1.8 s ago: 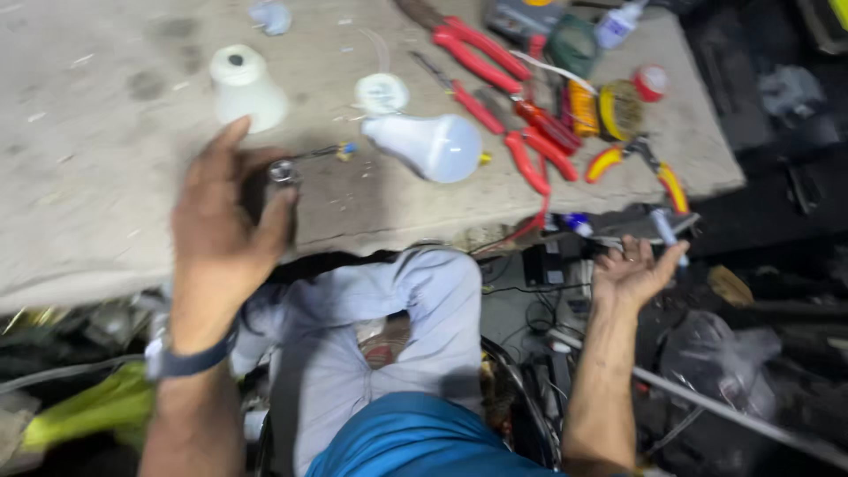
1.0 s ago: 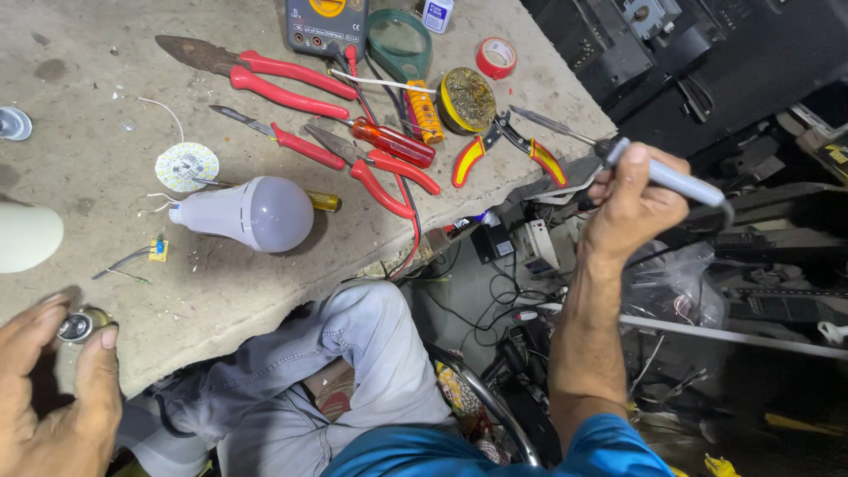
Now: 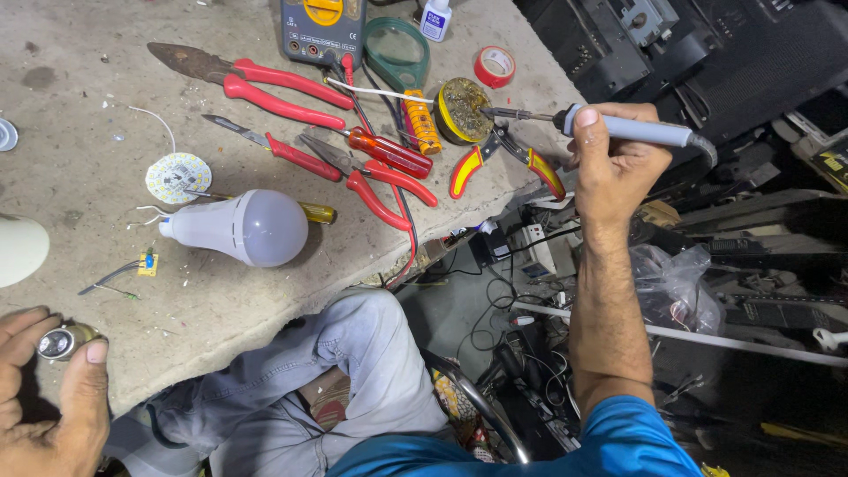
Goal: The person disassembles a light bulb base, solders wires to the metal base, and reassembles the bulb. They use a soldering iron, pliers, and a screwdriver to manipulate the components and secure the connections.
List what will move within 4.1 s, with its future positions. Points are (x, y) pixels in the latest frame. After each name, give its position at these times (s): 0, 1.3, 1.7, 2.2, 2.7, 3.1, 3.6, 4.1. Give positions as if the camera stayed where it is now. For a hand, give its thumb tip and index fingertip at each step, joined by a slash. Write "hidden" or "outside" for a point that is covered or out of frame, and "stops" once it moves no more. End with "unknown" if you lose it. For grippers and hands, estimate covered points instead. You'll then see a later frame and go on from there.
soldering iron with pale blue handle: (570, 121) (520, 172) (297, 289) (290, 308) (288, 311) (288, 312) (291, 303) (465, 124)
metal bulb base cap: (62, 343) (54, 380) (53, 374) (58, 366) (56, 367) (55, 365) (31, 397) outside
left hand: (102, 354)/(68, 350) (83, 392)/(31, 366) (86, 394)/(35, 359) (91, 383)/(43, 352) (91, 383)/(37, 353) (84, 384)/(36, 353) (78, 396)/(22, 364) outside
right hand: (588, 111)/(597, 116) (543, 208)/(541, 180) (306, 317)/(323, 272) (299, 345)/(311, 291) (299, 349)/(306, 298) (300, 349)/(308, 296) (305, 335)/(317, 285) (577, 338)/(557, 236)

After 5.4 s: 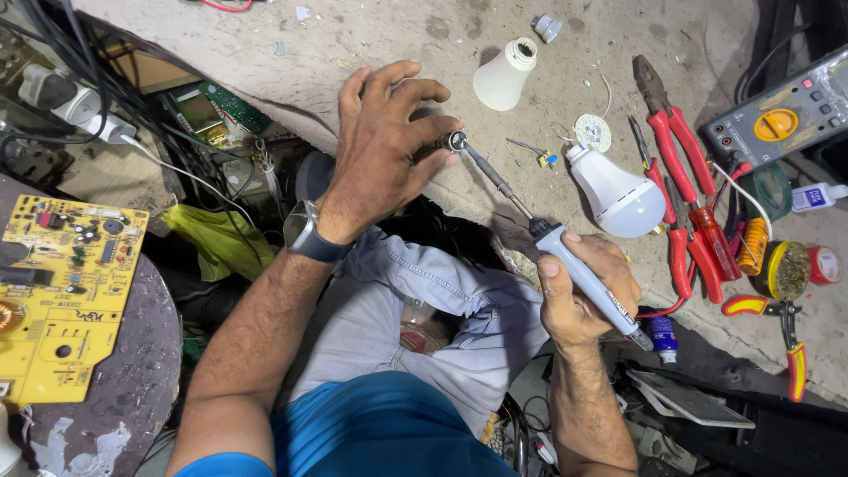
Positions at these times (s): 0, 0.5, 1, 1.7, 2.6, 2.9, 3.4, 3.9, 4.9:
soldering iron with pale blue handle: (545, 232) (542, 237) (551, 234) (822, 398) (668, 320) (624, 296) (590, 274) (616, 272) (832, 298)
metal bulb base cap: (454, 140) (455, 142) (453, 146) (431, 76) (447, 130) (452, 130) (454, 133) (453, 133) (424, 139)
left hand: (453, 165)/(456, 135) (452, 164)/(455, 135) (450, 164)/(456, 137) (459, 103)/(475, 82) (438, 140)/(459, 112) (443, 142)/(462, 112) (442, 144)/(461, 117) (446, 148)/(469, 118) (440, 159)/(437, 102)
right hand: (545, 259)/(575, 241) (542, 263)/(571, 246) (557, 258)/(581, 245) outside/(817, 427) (705, 361)/(701, 334) (648, 332)/(663, 309) (605, 310)/(627, 286) (632, 310)/(664, 281) (734, 395)/outside

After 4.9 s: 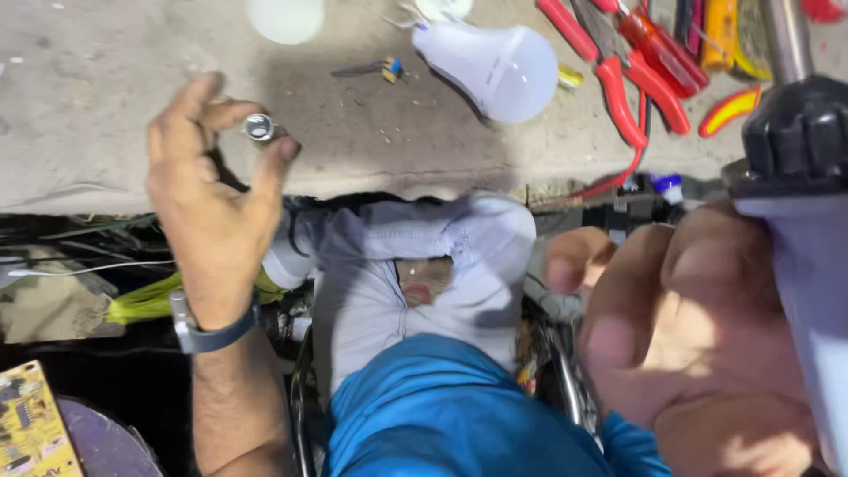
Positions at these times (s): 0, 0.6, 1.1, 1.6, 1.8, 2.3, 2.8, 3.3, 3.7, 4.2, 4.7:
soldering iron with pale blue handle: (800, 152) (773, 138) outside (811, 214) (777, 192) (775, 181) stops
metal bulb base cap: (260, 129) (276, 122) (258, 128) (241, 134) (260, 130) (280, 120) stops
white LED bulb with wires: (493, 69) (493, 69) (493, 69) (493, 69) (493, 69) (493, 69) (541, 89) (469, 215) (390, 263) (400, 310) (397, 298)
left hand: (284, 147)/(217, 92) (284, 146)/(205, 75) unknown
right hand: (672, 372)/outside (695, 215)/(807, 182) outside outside/(814, 229) (799, 191)/(764, 192) (599, 164)/(648, 138) (502, 146)/(598, 48) (448, 238)/(525, 196) (436, 288)/(469, 219) (458, 236)/(459, 234) (436, 269)/(439, 240)

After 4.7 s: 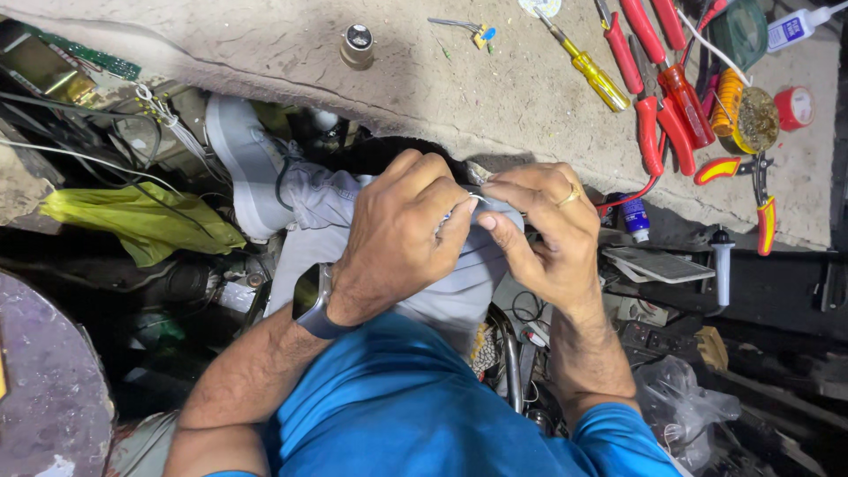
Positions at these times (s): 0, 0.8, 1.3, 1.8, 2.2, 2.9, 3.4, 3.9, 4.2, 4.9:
metal bulb base cap: (356, 45) (356, 45) (356, 45) (361, 36) (491, 45) hidden hidden hidden hidden (470, 62)
white LED bulb with wires: (447, 228) (422, 246) (370, 227) (309, 168) (272, 137) (318, 99) (321, 103) (323, 109) (327, 107) (296, 108)
left hand: (472, 206)/(458, 206) (447, 233)/(444, 219) (392, 215)/(389, 207) (338, 141)/(317, 134) (425, 111)/(407, 84) (463, 80)/(458, 60) (467, 75)/(456, 63) (458, 75)/(453, 56) (458, 75)/(453, 58) (452, 88)/(439, 71)
right hand: (479, 216)/(494, 187) (466, 223)/(474, 214) (409, 206)/(415, 194) (372, 66)/(333, 12) (506, 55)/(468, 14) (495, 60)/(477, 28) (493, 54)/(484, 15) (496, 52)/(470, 21) (480, 50)/(466, 10) (480, 71)/(481, 36)

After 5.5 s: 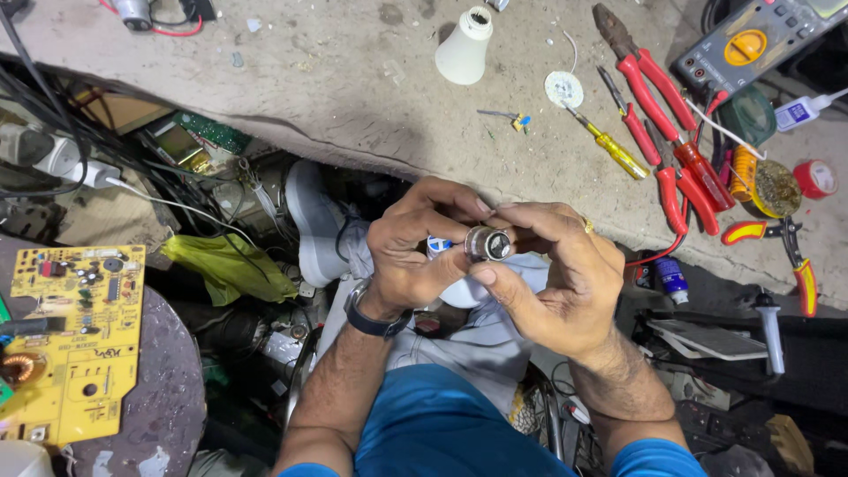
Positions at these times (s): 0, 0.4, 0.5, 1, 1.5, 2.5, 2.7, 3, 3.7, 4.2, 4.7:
soldering iron with pale blue handle: (766, 305) (766, 305) (766, 305) (766, 305) (808, 355) outside outside outside (634, 354) (575, 342) (571, 345)
metal bulb base cap: (488, 244) (456, 271) (454, 268) (435, 257) (422, 290) (405, 320) (405, 320) (412, 324) (436, 312) stops
white LED bulb with wires: (458, 278) (431, 306) (431, 308) (422, 298) (413, 324) (406, 349) (405, 348) (409, 351) (405, 340) (395, 339) (396, 338)
left hand: (478, 255)/(476, 239) (448, 281)/(444, 265) (443, 281)/(441, 267) (429, 271)/(434, 259) (418, 297)/(417, 289) (406, 322)/(405, 321) (407, 323)/(405, 321) (414, 325)/(410, 323) (423, 322)/(434, 315) (413, 323)/(424, 316) (422, 321)/(425, 313)
right hand: (480, 263)/(509, 210) (448, 292)/(476, 235) (448, 291)/(478, 228) (768, 334)/(718, 311) outside/(827, 379) outside outside outside (686, 373)/(691, 357) (615, 359)/(634, 344) (611, 362)/(634, 347)

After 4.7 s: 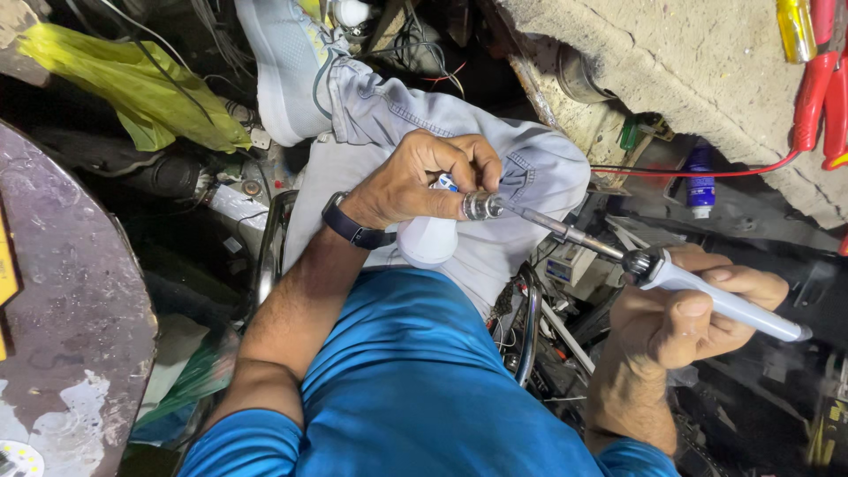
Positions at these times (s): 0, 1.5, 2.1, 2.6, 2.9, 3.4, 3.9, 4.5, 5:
soldering iron with pale blue handle: (645, 268) (644, 284) (643, 280) (639, 280) (642, 280) (641, 269) (635, 259) (626, 256) (617, 253)
metal bulb base cap: (481, 205) (476, 212) (478, 207) (477, 210) (476, 210) (479, 202) (479, 192) (477, 187) (473, 182)
white LED bulb with wires: (428, 232) (426, 242) (426, 236) (425, 235) (424, 235) (430, 230) (436, 220) (434, 217) (432, 212)
left hand: (468, 217)/(467, 205) (461, 223)/(467, 210) (465, 220)/(467, 208) (461, 220)/(463, 208) (460, 218)/(461, 204) (466, 207)/(464, 198) (468, 192)/(467, 186) (468, 184)/(461, 180) (465, 180)/(459, 175)
right hand: (700, 297)/(719, 279) (696, 321)/(723, 302) (696, 316)/(722, 297) (694, 313)/(714, 292) (696, 311)/(716, 291) (687, 304)/(701, 285) (682, 294)/(693, 278) (667, 291)/(686, 274) (655, 285)/(675, 268)

